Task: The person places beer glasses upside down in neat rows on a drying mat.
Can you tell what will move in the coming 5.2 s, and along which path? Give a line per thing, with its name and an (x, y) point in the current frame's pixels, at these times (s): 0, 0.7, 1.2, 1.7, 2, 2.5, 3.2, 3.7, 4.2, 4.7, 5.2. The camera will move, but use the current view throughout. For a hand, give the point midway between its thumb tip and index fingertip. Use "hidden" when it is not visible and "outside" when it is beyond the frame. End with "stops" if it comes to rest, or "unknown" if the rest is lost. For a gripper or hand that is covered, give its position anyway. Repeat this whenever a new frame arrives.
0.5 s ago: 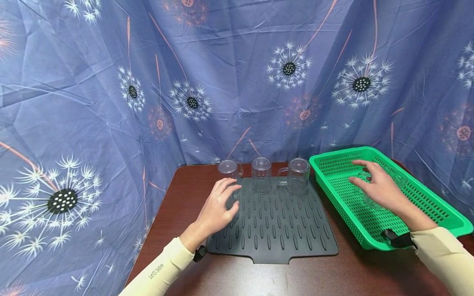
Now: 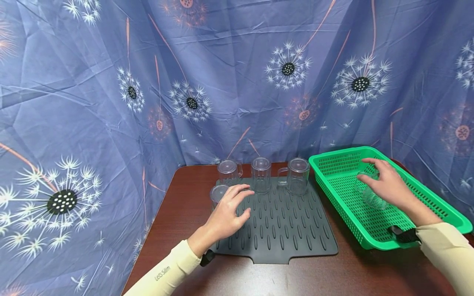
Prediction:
clear glass beer mug: (381, 190) (381, 190) (381, 190) (380, 190) (380, 190) (380, 190) (379, 191) (378, 192) (372, 190) (369, 186) (368, 182)
left hand: (256, 202) (270, 212) (277, 221) (279, 229) (278, 232) (278, 238) (276, 241) stops
right hand: (364, 166) (374, 164) (376, 166) (377, 170) (377, 172) (377, 174) (377, 178) (376, 179) (378, 175) (379, 171) (382, 168)

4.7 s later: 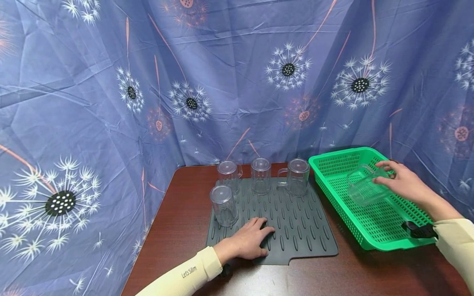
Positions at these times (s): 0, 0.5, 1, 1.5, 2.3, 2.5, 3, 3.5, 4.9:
clear glass beer mug: (370, 187) (368, 184) (364, 182) (357, 182) (340, 184) (335, 186) (322, 191) (311, 196) (288, 208)
right hand: (379, 172) (382, 169) (377, 167) (372, 166) (355, 168) (350, 169) (337, 174) (326, 179) (303, 193)

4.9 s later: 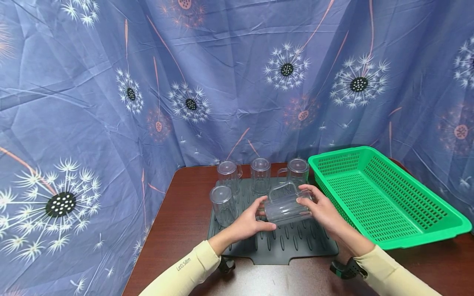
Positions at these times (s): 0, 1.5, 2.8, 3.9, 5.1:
clear glass beer mug: (287, 208) (280, 208) (267, 203) (266, 206) (269, 207)
left hand: (276, 210) (270, 200) (272, 194) (276, 197) (280, 198)
right hand: (303, 193) (298, 198) (302, 204) unknown

